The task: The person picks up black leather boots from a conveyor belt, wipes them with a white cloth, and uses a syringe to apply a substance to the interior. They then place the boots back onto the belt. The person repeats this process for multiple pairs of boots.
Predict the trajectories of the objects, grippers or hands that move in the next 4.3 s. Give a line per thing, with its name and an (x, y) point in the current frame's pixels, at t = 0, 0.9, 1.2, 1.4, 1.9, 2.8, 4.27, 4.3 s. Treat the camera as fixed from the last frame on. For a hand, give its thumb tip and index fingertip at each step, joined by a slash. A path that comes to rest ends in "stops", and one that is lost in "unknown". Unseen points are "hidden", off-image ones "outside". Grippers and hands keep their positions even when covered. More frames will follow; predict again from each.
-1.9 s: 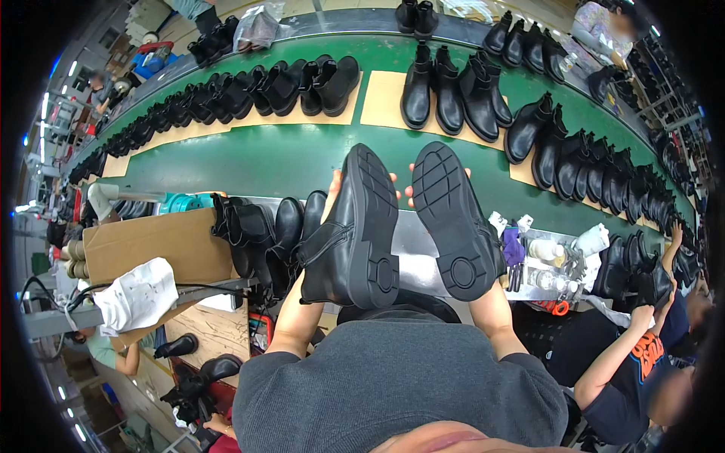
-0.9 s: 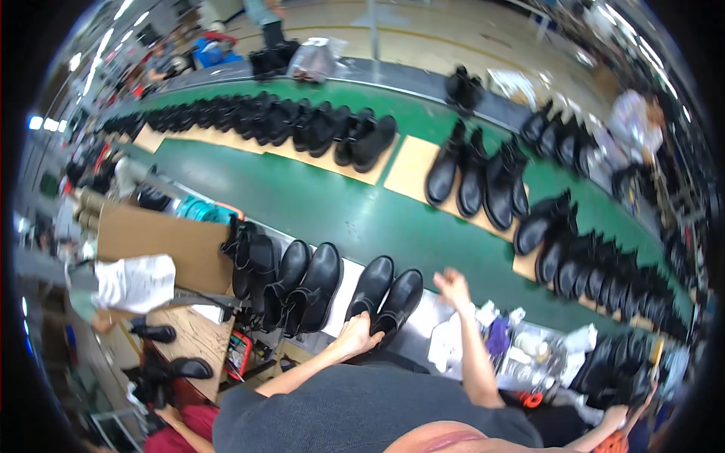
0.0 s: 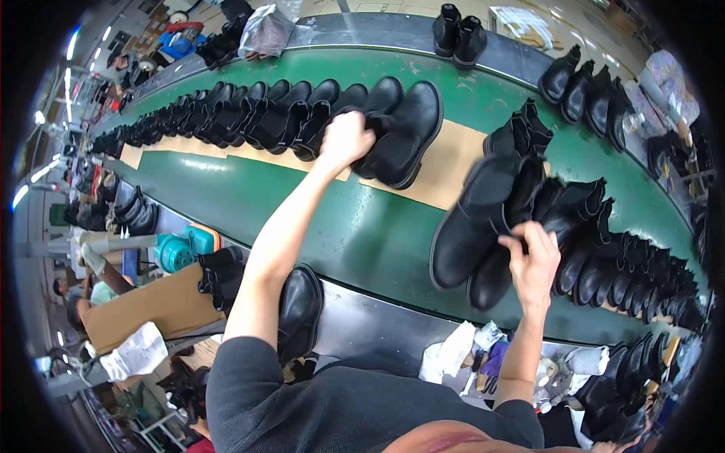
black leather ankle boot: (376, 113) (352, 175) (343, 200) (337, 218) stops
black leather ankle boot: (408, 134) (386, 179) (377, 197) (371, 210) stops
black leather ankle boot: (502, 251) (357, 318) (359, 329) (367, 336) (380, 349) (316, 377) (312, 367) (312, 367)
black leather ankle boot: (470, 224) (392, 370) stops
syringe with black filling: hidden hidden hidden hidden (460, 386) (472, 368) (330, 395) (331, 395)
small stained white pad: (489, 335) (489, 335) (489, 335) (489, 335) (489, 335) (489, 335) (352, 273) (352, 272)
left hand: (368, 132)/(355, 129) (328, 304)/(340, 301) (325, 289)/(356, 301) (310, 311)/(358, 308) (313, 323)/(360, 325) (312, 365)/(314, 337) (326, 320)/(319, 294) (326, 320)/(319, 293)
right hand: (510, 237)/(519, 239) (407, 340)/(409, 334) (401, 342)/(387, 336) (414, 332)/(391, 325) (442, 335)/(421, 326) (468, 366)/(482, 362) (365, 391)/(362, 376) (366, 390)/(363, 376)

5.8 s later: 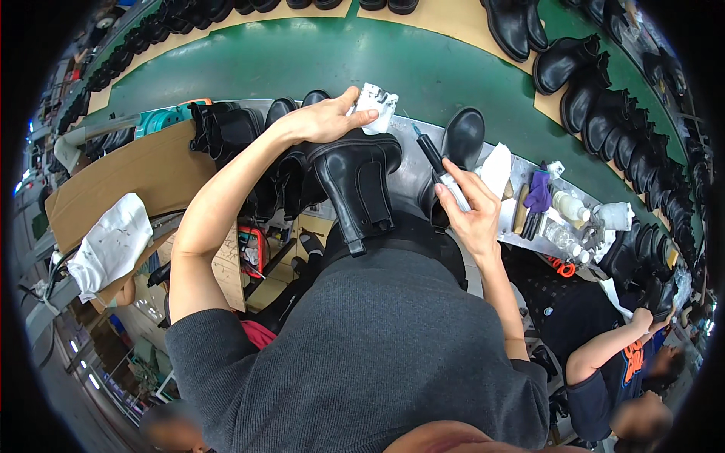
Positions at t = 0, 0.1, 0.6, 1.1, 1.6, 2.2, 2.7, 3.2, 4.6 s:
black leather ankle boot: (355, 181) (355, 184) (374, 162) (397, 185) (394, 163) (385, 141) (404, 179) stops
syringe with black filling: (438, 164) (430, 164) (471, 144) (481, 129) (504, 145) (518, 153) (555, 174) (577, 208) (605, 203)
small stained white pad: (376, 109) (377, 108) (379, 68) (398, 49) (368, 44) (332, 139) (351, 86) (484, 96) (506, 125)
small black snips: (531, 224) (531, 224) (531, 224) (531, 224) (531, 224) (531, 224) (531, 224) (531, 224) (585, 189)
left hand: (376, 112)/(356, 96) (375, 115)/(357, 101) (379, 75)/(356, 68) (404, 56)/(396, 38) (366, 53)/(364, 37) (336, 145)/(342, 136) (374, 94)/(330, 51) (541, 124)/(535, 144) (566, 168)/(539, 168)
right hand: (441, 189)/(447, 162) (433, 190)/(440, 162) (458, 175)/(476, 139) (454, 155)/(480, 117) (480, 152)/(496, 128) (470, 164)/(494, 137) (475, 171)/(500, 142) (512, 200)/(526, 190) (594, 173)/(561, 174)

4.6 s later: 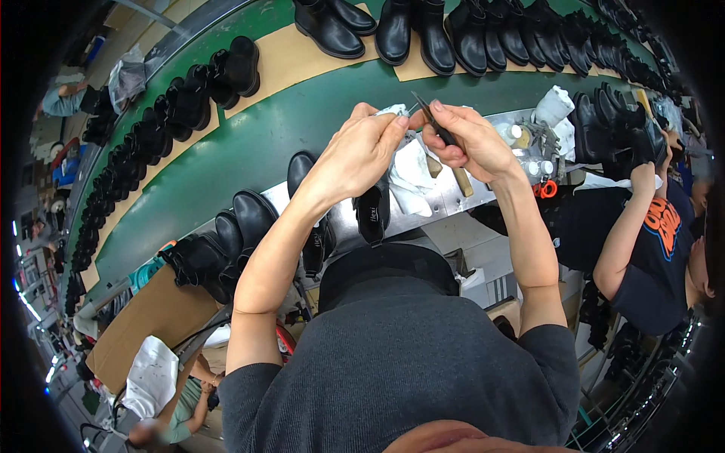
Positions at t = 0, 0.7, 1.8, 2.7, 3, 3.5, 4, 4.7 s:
black leather ankle boot: (314, 226) (314, 226) (314, 226) (314, 226) (314, 226) (314, 226) (310, 211) (311, 208)
black leather ankle boot: (372, 206) (372, 206) (372, 206) (372, 206) (372, 206) (372, 206) (372, 206) (367, 189)
syringe with black filling: (415, 127) hidden (414, 123) (347, 140) (360, 146) (375, 170) (401, 165) (417, 157)
small stained white pad: (393, 114) (393, 118) (392, 116) (369, 113) (360, 99) (299, 125) (371, 125) (399, 109)
small black snips: (435, 122) (431, 125) (432, 120) (484, 170) (483, 178) stops
left hand: (405, 122)/(394, 140) (402, 126)/(393, 144) (408, 123)/(390, 146) (345, 98)/(357, 126) (327, 96)/(353, 113) (252, 132)/(294, 149) (280, 199)/(297, 208) (289, 209)/(312, 194)
right hand: (435, 100)/(413, 129) (428, 100)/(413, 134) (424, 105)/(426, 132) (482, 174)/(490, 163) (406, 167)/(406, 148) (393, 188)/(394, 170) (401, 186)/(410, 178) (409, 191)/(410, 174)

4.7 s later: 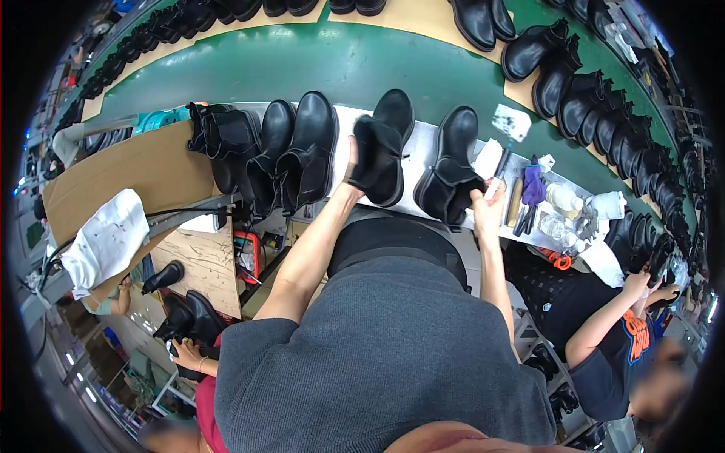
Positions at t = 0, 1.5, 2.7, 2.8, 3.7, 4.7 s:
black leather ankle boot: (382, 149) (380, 127) (369, 138) (371, 139) (374, 161) (383, 121)
black leather ankle boot: (450, 168) (479, 159) (451, 150) (460, 152) (474, 184) (476, 137)
syringe with black filling: (500, 170) (519, 199) hidden hidden hidden hidden
small stained white pad: (511, 122) (523, 156) stops
left hand: (355, 137)/(384, 138) (440, 115)/(432, 114) (397, 114)/(363, 88) (396, 111)/(358, 78) (403, 104)/(400, 108) (404, 65)/(418, 87)
right hand: (476, 192)/(485, 179) (487, 160)/(471, 146) (437, 121)/(441, 107) (443, 119)/(446, 108) (466, 120)/(454, 146) (464, 76)/(451, 92)

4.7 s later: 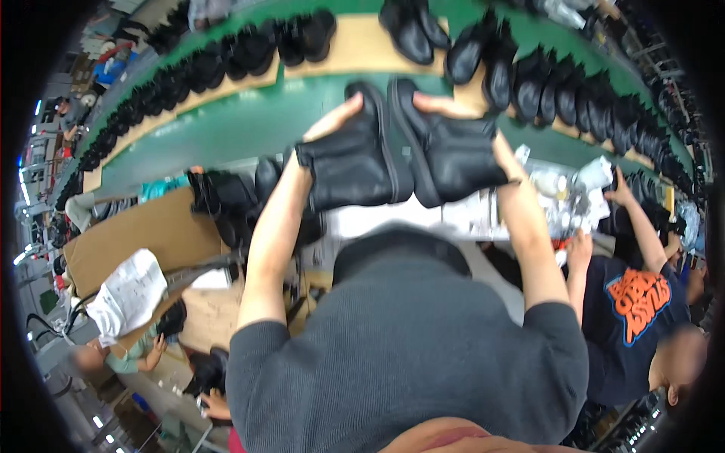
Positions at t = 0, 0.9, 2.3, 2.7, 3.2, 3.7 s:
black leather ankle boot: (357, 153) (339, 125) (356, 151) (360, 33) (351, 27) (351, 27)
black leather ankle boot: (444, 149) (449, 120) (393, 147) (394, 28) (379, 21) (379, 21)
black leather ankle boot: (432, 25) (432, 25) outside outside (415, 3) (360, 168)
black leather ankle boot: (406, 32) (406, 32) (412, 20) outside (392, 105) (404, 167)
left hand: (366, 100)/(384, 116) (337, 100)/(345, 94) (368, 178)/(361, 170) (362, 34)/(347, 35) (312, 38)/(320, 49) (336, 179)/(360, 192)
right hand: (424, 96)/(417, 114) (441, 76)/(430, 92) (408, 21)/(410, 12) outside (446, 112)/(443, 104) (420, 134)/(431, 146)

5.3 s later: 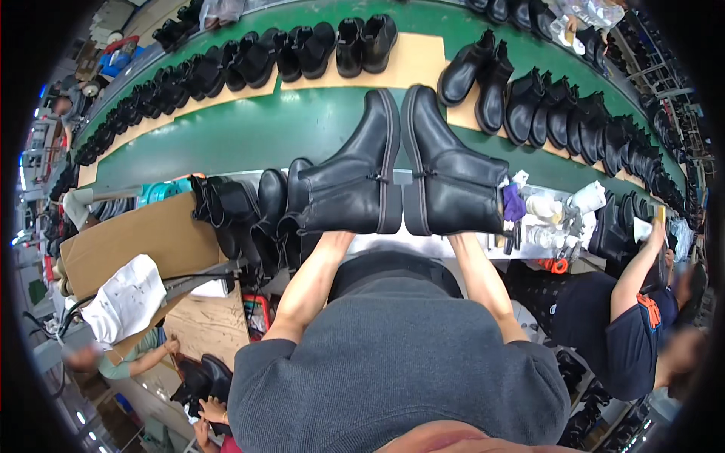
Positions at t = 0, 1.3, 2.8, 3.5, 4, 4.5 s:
black leather ankle boot: (351, 177) (375, 119) (370, 165) (371, 161) (376, 156) (371, 145)
black leather ankle boot: (447, 174) (416, 117) (412, 191) stops
white wiping cloth: hidden hidden (461, 194) (482, 204) (550, 220) (533, 218)
left hand: (353, 167)/(379, 163) (350, 136)/(367, 141) (350, 179)/(379, 179) (356, 178)/(381, 177) (359, 173)/(384, 175) (344, 161)/(372, 160)
right hand: (450, 167)/(434, 163) (444, 140)/(437, 142) (473, 222)/(482, 206) (496, 213)/(492, 203) (562, 212)/(560, 205) (539, 210)/(545, 202)

